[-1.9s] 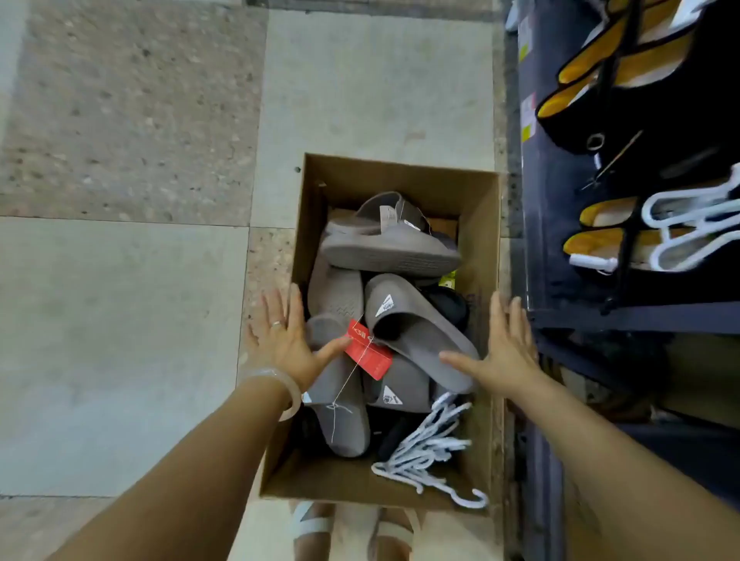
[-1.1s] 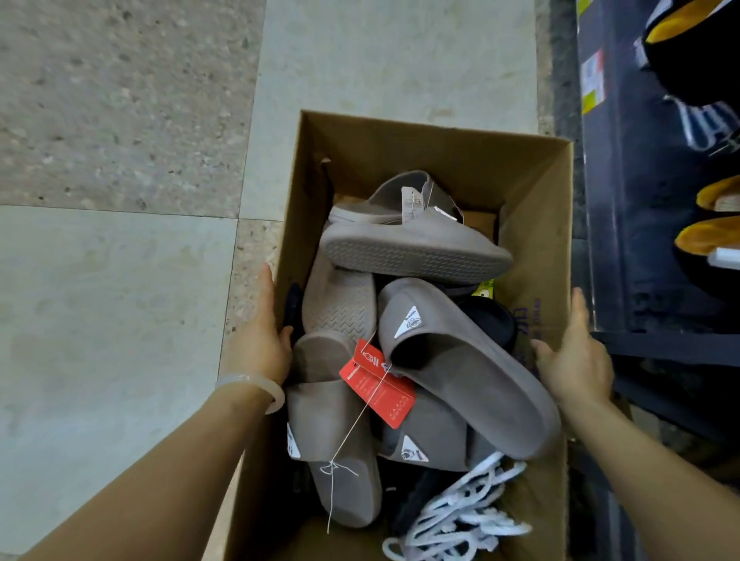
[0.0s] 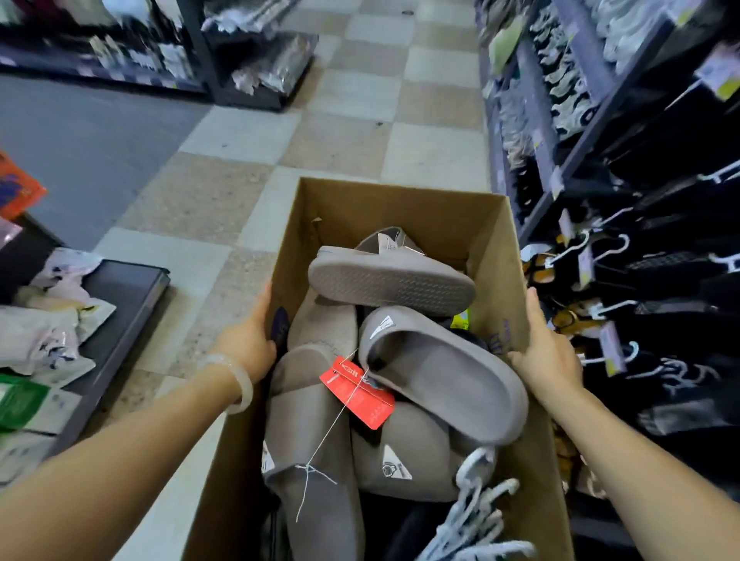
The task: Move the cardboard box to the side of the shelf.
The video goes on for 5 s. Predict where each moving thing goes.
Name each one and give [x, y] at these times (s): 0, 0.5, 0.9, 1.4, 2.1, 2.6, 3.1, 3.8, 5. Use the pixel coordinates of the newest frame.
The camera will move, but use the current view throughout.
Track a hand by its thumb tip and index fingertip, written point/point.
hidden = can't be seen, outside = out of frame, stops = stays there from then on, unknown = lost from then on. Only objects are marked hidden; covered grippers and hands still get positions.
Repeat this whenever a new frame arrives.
cardboard box: [390, 387] [404, 207] [405, 100] [428, 23] outside outside outside outside [432, 17]
pair of gray slippers: [379, 411] [391, 227] [395, 120] [418, 43] outside outside outside outside [430, 29]
pair of gray slippers: [388, 274] [402, 128] [404, 56] [428, 3] outside outside outside outside [432, 17]
left hand: [280, 323]/[270, 267] [298, 157]/[296, 102] [328, 65]/[328, 27] [370, 7]/outside outside outside outside outside [413, 16]/[412, 8]
right hand: [510, 347]/[537, 282] [509, 179]/[532, 123] [481, 94]/[501, 47] [483, 25]/outside outside outside outside outside [451, 22]/[456, 14]

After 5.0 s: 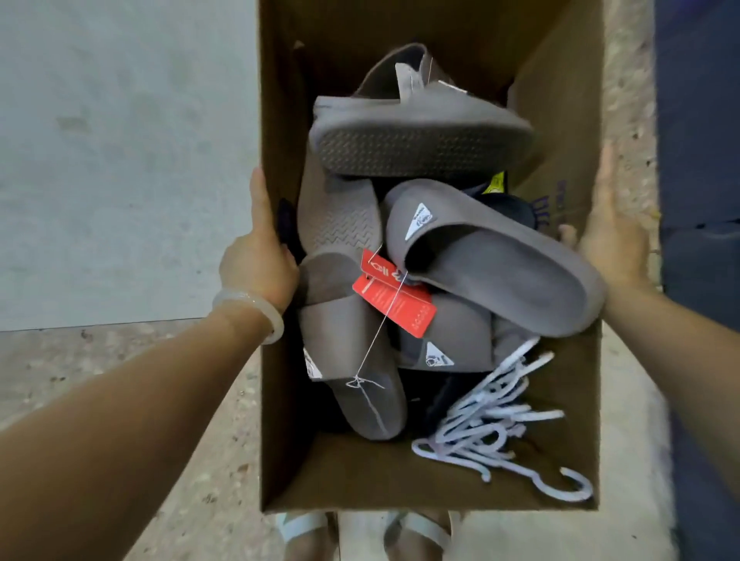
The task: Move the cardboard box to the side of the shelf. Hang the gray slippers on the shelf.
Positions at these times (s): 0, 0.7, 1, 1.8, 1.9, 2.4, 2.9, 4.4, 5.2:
pair of gray slippers: [422, 295] [418, 289] [418, 289] [418, 289] [418, 289] [418, 289] [417, 287] [423, 274] [423, 270]
white plastic shoe hanger: [491, 453] [474, 456] [478, 481] [491, 314] [492, 333] [419, 337] [410, 395] [403, 276] [401, 223]
left hand: [278, 243]/[245, 165] [349, 356]/[337, 278] [347, 361]/[333, 293] [462, 312]/[453, 328] [466, 332]/[461, 351] [380, 336]/[378, 356] [351, 294]/[352, 292] [418, 262]/[367, 269] [407, 183]/[356, 197]
right hand: [571, 226]/[617, 147] [508, 496]/[516, 468] [545, 503]/[530, 516] [581, 273]/[557, 260] [543, 281]/[553, 257] [432, 373]/[426, 361] [433, 416]/[419, 406] [494, 225]/[507, 218] [508, 318]/[511, 280]

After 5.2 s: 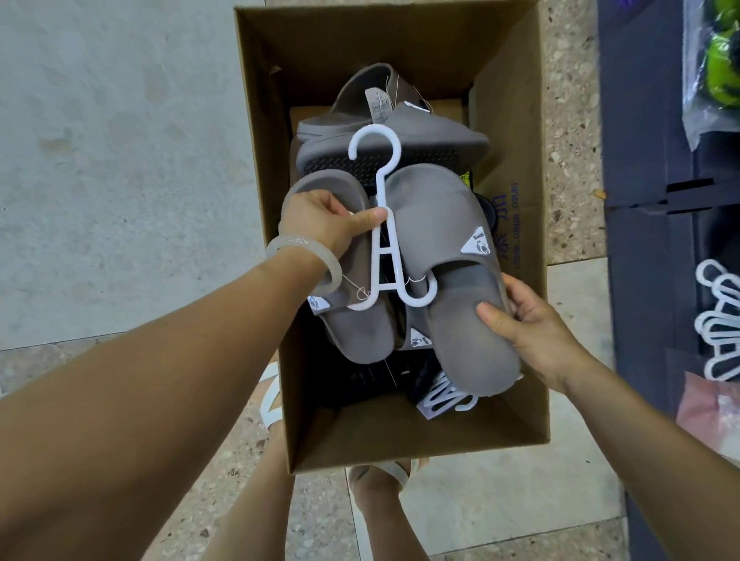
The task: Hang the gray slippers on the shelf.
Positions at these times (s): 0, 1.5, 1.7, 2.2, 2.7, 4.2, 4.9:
pair of gray slippers: [405, 272] [480, 262] [685, 156] hidden hidden hidden hidden
white plastic shoe hanger: [384, 237] [510, 227] outside hidden hidden hidden hidden
left hand: [387, 205]/[345, 221] [509, 209]/[448, 248] outside/[607, 135] unknown
right hand: [473, 308]/[475, 277] [590, 47]/[562, 85] unknown

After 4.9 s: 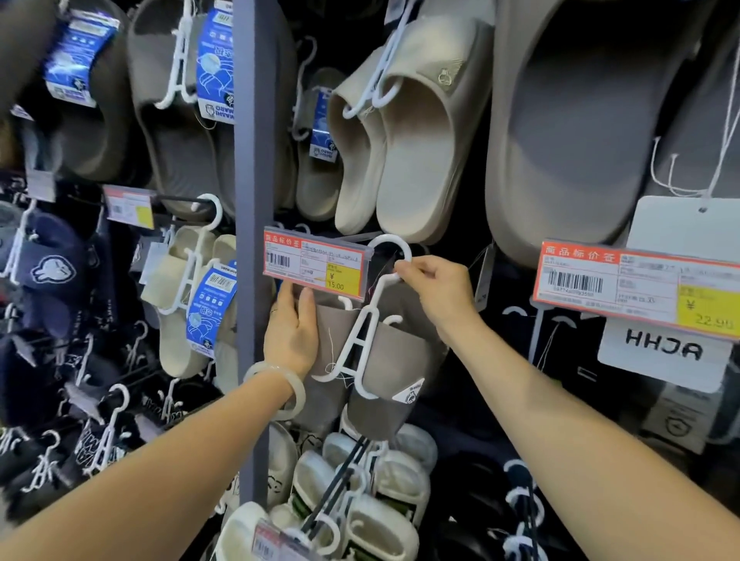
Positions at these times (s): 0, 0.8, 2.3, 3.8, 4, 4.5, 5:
pair of gray slippers: [364, 353] [393, 353] [379, 346] hidden hidden hidden hidden
white plastic shoe hanger: [364, 324] [385, 316] [387, 317] hidden hidden hidden hidden
left hand: [305, 286]/[300, 267] [391, 339]/[348, 299] [341, 379]/[315, 334] outside outside outside outside
right hand: [397, 260]/[394, 270] [399, 265]/[404, 272] [330, 372]/[352, 328] outside outside outside outside

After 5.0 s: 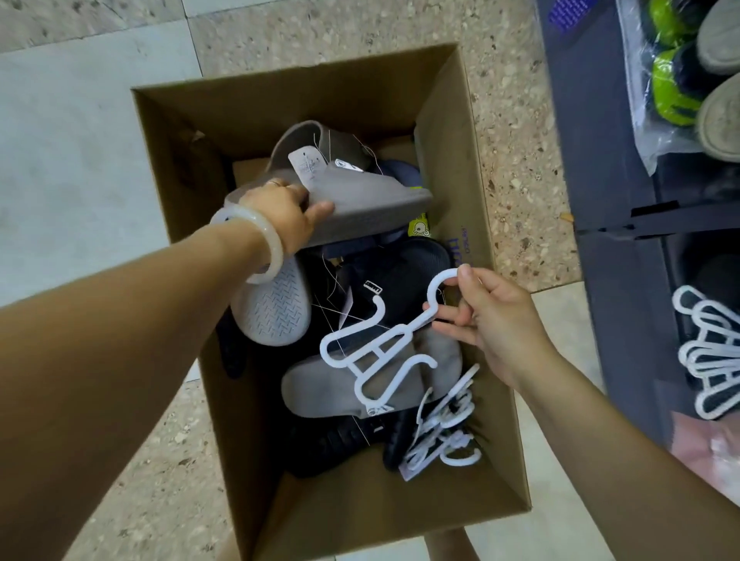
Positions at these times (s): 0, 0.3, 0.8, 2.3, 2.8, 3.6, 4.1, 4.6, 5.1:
pair of gray slippers: [330, 191] [332, 225] [335, 230] [346, 309] [348, 307] [359, 304] [354, 303] [349, 320] [326, 301]
white plastic shoe hanger: [391, 344] [403, 345] [388, 324] [343, 305] [366, 278] [365, 272] [358, 275] [367, 312] [357, 267]
left hand: [329, 198]/[306, 194] [327, 247]/[307, 193] [329, 261]/[288, 218] [294, 251]/[256, 199] [329, 282]/[344, 216] [359, 264]/[343, 266] [349, 245]/[334, 251] [367, 288]/[347, 296] [351, 267]/[332, 253]
right hand: [460, 264]/[440, 272] [473, 263]/[458, 269] [466, 246]/[449, 256] [356, 196]/[352, 212] [369, 170]/[366, 187] [413, 284]/[394, 218] [416, 287]/[396, 212] [372, 199]/[369, 207] [357, 110]/[345, 135]

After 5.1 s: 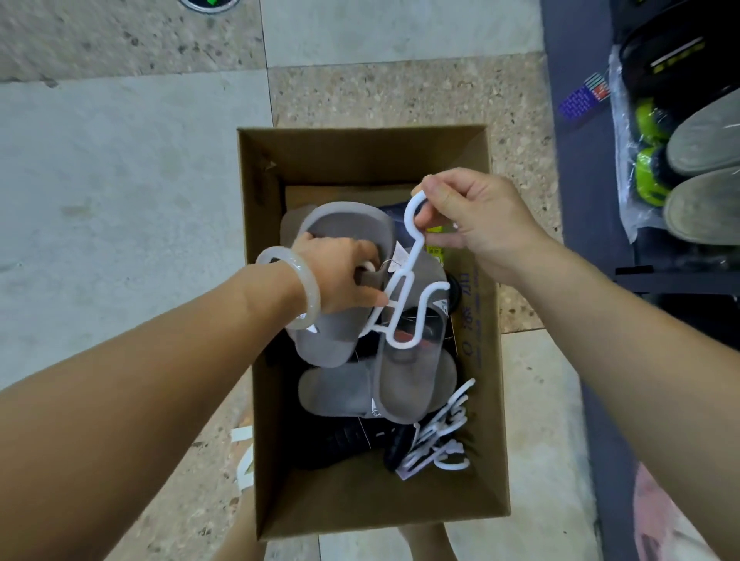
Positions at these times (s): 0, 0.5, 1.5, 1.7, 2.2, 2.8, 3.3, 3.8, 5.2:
pair of gray slippers: [370, 307] [358, 340] [524, 242] hidden hidden hidden hidden hidden hidden
white plastic shoe hanger: [400, 283] [352, 330] [522, 239] hidden hidden hidden hidden hidden hidden
left hand: [393, 283]/[377, 271] [349, 321]/[333, 340] [533, 201]/[429, 253] unknown
right hand: [419, 178]/[411, 194] [414, 303]/[413, 261] [721, 230]/outside unknown

